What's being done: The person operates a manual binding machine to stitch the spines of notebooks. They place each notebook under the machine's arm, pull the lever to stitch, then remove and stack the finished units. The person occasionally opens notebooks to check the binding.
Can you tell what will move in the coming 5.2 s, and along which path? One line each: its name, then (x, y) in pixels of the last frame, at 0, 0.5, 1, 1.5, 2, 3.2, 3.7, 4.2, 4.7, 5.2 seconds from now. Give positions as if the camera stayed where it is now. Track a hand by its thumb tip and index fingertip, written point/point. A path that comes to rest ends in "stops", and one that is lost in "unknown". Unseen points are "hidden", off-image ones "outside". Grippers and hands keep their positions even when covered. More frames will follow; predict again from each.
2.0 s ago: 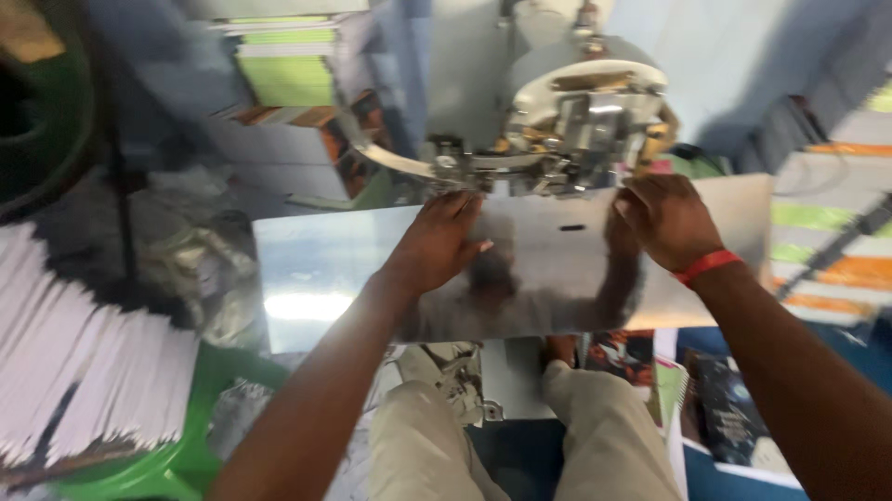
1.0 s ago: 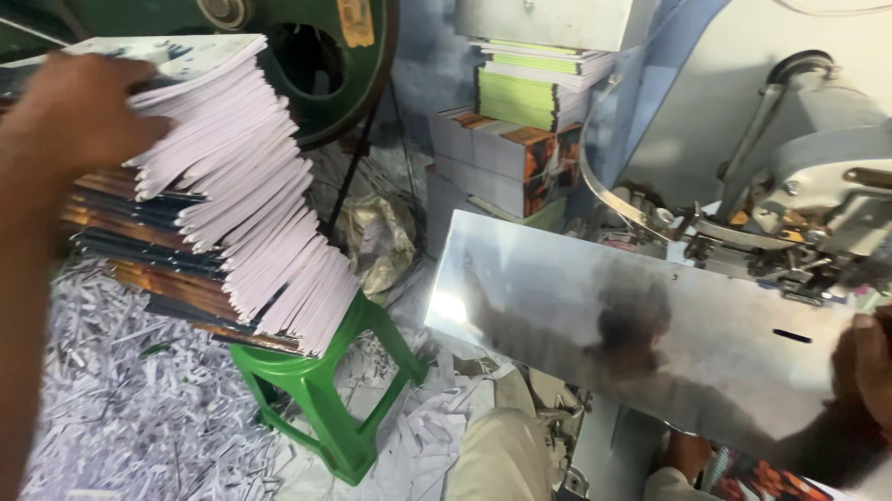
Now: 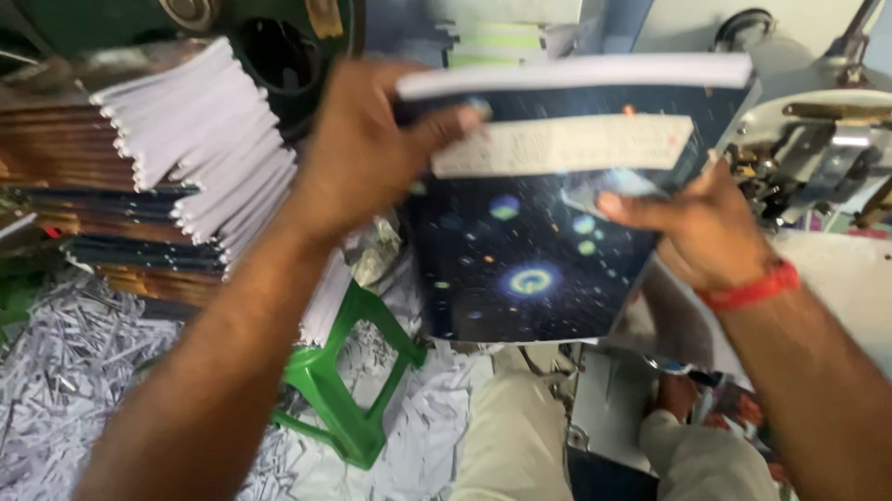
dark blue notebook with a face and space cover: (551, 209) (573, 366) (581, 359) (588, 418) (571, 434) (556, 436) (545, 416) (441, 274) (537, 257) (648, 297)
left hand: (482, 122)/(472, 111) (519, 350)/(519, 330) (524, 362)/(525, 351) (546, 456)/(561, 421) (548, 397)/(541, 316) (459, 422)/(465, 394) (440, 407)/(443, 399) (360, 292)/(359, 288) (473, 194)/(470, 186) (587, 185)/(587, 178)
right hand: (609, 213)/(620, 135) (609, 376)/(614, 326) (610, 357)/(617, 315) (682, 388)/(661, 368) (643, 425)/(625, 400) (642, 438)/(634, 397) (649, 417)/(643, 364) (550, 344)/(536, 326) (637, 262)/(656, 247) (785, 250)/(799, 238)

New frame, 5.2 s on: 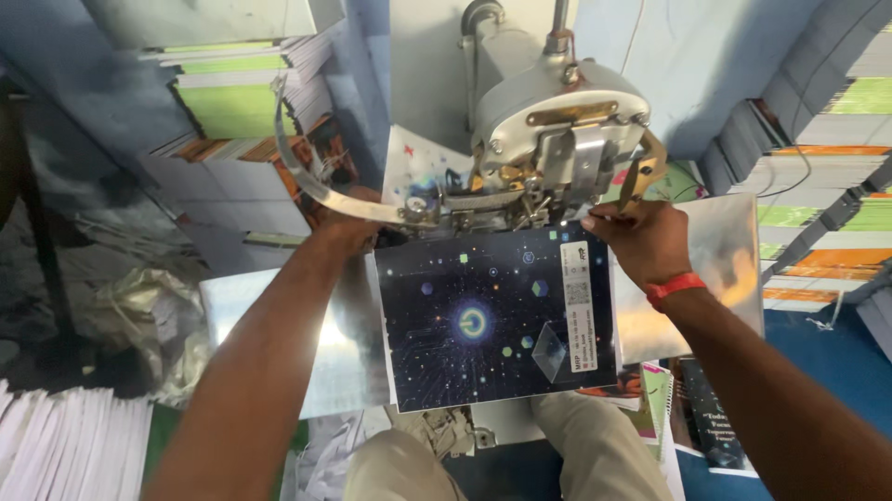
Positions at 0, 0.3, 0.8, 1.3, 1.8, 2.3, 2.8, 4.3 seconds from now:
dark blue notebook with a face and space cover: (495, 313) (496, 312) (503, 311) (500, 313) (492, 314) (486, 312) (513, 313) (567, 304)
left hand: (404, 206)/(402, 197) (408, 209)/(408, 204) (374, 244)/(378, 234) (379, 242)/(379, 238) (370, 246)/(367, 238) (360, 247)/(355, 239) (383, 247)/(381, 233) (442, 248)/(437, 231)
right hand: (588, 224)/(594, 209) (589, 223)/(597, 209) (589, 220)/(595, 205) (592, 212)/(595, 206) (581, 216)/(583, 212) (571, 216)/(573, 211) (589, 210)/(591, 203) (644, 202)/(645, 198)

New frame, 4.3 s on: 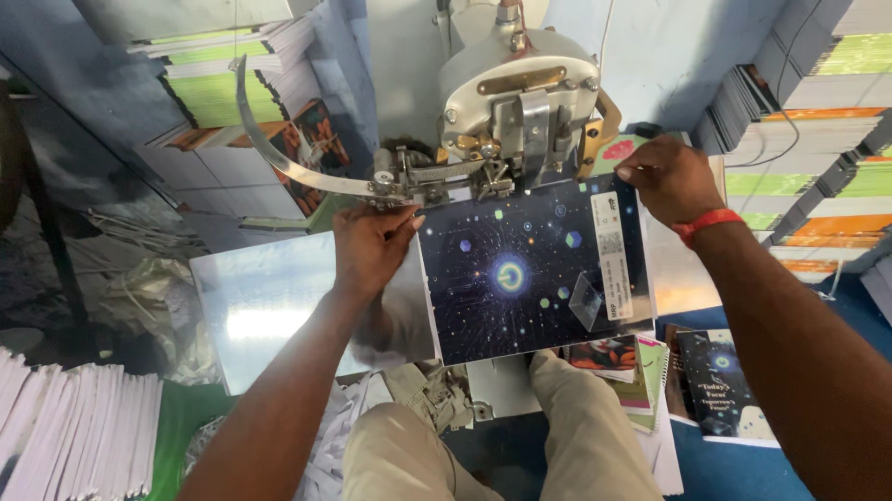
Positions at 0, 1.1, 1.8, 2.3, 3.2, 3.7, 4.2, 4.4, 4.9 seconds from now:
dark blue notebook with a face and space cover: (537, 270) (592, 261) (870, 210) (861, 330) (749, 393) stops
brown and gold notebook: hidden hidden hidden hidden outside outside outside outside (237, 333)
left hand: (422, 222)/(417, 207) (483, 225)/(470, 202) (465, 231)/(458, 196) (469, 232)/(460, 194) outside outside outside outside (341, 421)/(333, 388)
right hand: (624, 172)/(625, 167) (586, 200)/(595, 189) (891, 195)/outside (837, 324)/(851, 331) (616, 215)/(608, 214) (536, 260)/(524, 252) (365, 330)/(340, 301) (144, 319)/(145, 309) (326, 294)/(304, 257)

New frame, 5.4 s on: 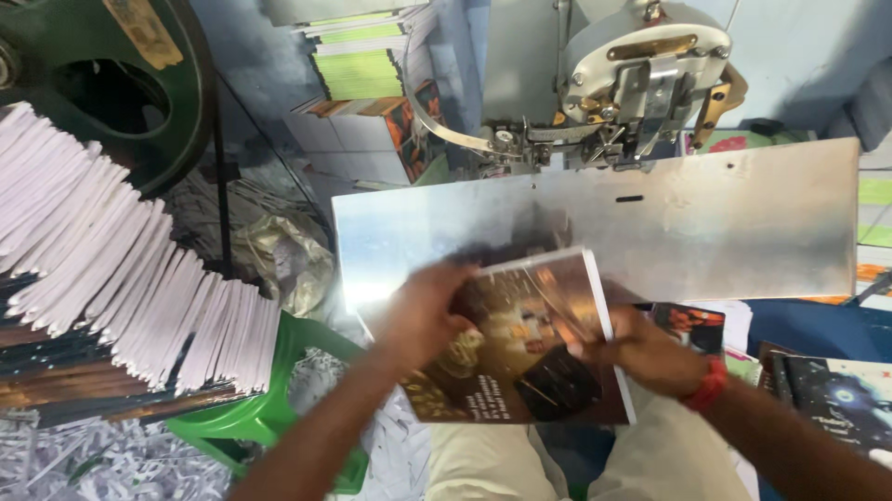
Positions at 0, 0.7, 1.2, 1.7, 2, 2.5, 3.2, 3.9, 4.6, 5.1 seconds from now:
brown and gold notebook: (505, 341) (519, 363) (515, 359) (459, 300) (371, 272) (392, 262) (550, 257) (571, 250) (577, 249) (578, 247)
left hand: (468, 328)/(470, 263) (496, 370)/(499, 334) (414, 366)/(421, 333) (375, 333)/(368, 328) (299, 313)/(295, 299) (314, 241)/(309, 237) (477, 159)/(474, 152) (454, 185)/(454, 180) (459, 194)/(460, 186) (471, 198)/(463, 188)
right hand: (573, 347)/(559, 320) (586, 358)/(582, 331) (593, 362)/(586, 337) (581, 332)/(568, 282) (513, 329)/(504, 308) (483, 236)/(480, 246) (646, 177)/(672, 185) (667, 174)/(663, 167) (666, 175)/(668, 162) (667, 174)/(671, 164)

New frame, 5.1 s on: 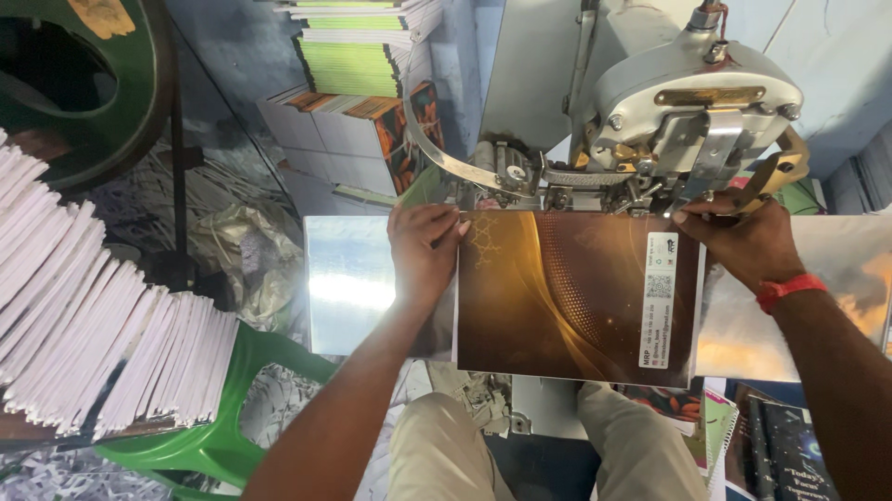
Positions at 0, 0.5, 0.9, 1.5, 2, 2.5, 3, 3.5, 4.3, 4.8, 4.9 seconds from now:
brown and gold notebook: (578, 295) (580, 297) (579, 298) (576, 296) (562, 296) (564, 297) (564, 297) (559, 295) (649, 297) (677, 302) (707, 302)
left hand: (464, 227)/(457, 214) (456, 270)/(446, 259) (458, 334)/(452, 331) (452, 216)/(453, 206) (448, 218)/(438, 210) (444, 223)/(436, 213) (456, 214)/(457, 205) (450, 213)/(451, 200) (517, 219)/(515, 204) (538, 228)/(536, 210) (560, 232)/(556, 208)
right hand: (679, 221)/(683, 210) (679, 221)/(682, 209) (677, 218)/(680, 208) (669, 218)/(672, 208) (666, 227)/(666, 209) (662, 231)/(661, 212) (670, 220)/(663, 209) (668, 217)/(663, 207) (751, 216)/(748, 208) (775, 216)/(774, 208) (797, 216)/(796, 207)

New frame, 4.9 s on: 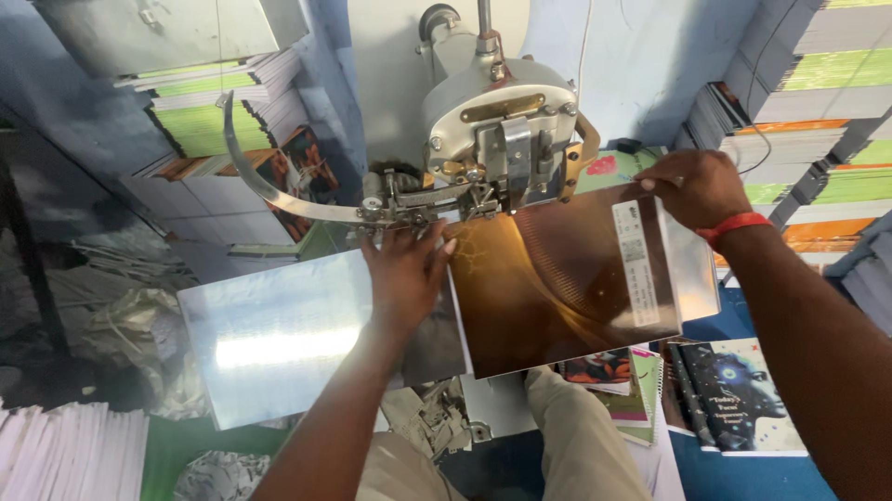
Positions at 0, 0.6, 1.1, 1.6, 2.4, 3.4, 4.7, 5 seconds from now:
brown and gold notebook: (564, 280) (586, 277) (615, 277) outside (692, 410) (692, 410) hidden hidden
left hand: (450, 245)/(441, 222) (468, 243)/(457, 220) (460, 253)/(448, 215) (456, 252)/(441, 215) (458, 255)/(444, 214) outside outside outside
right hand: (644, 182)/(641, 175) (588, 224)/(580, 193) (626, 221)/(632, 188) outside (788, 269)/(793, 262) (571, 229)/(563, 220) (522, 261)/(504, 245) (439, 280)/(415, 268)

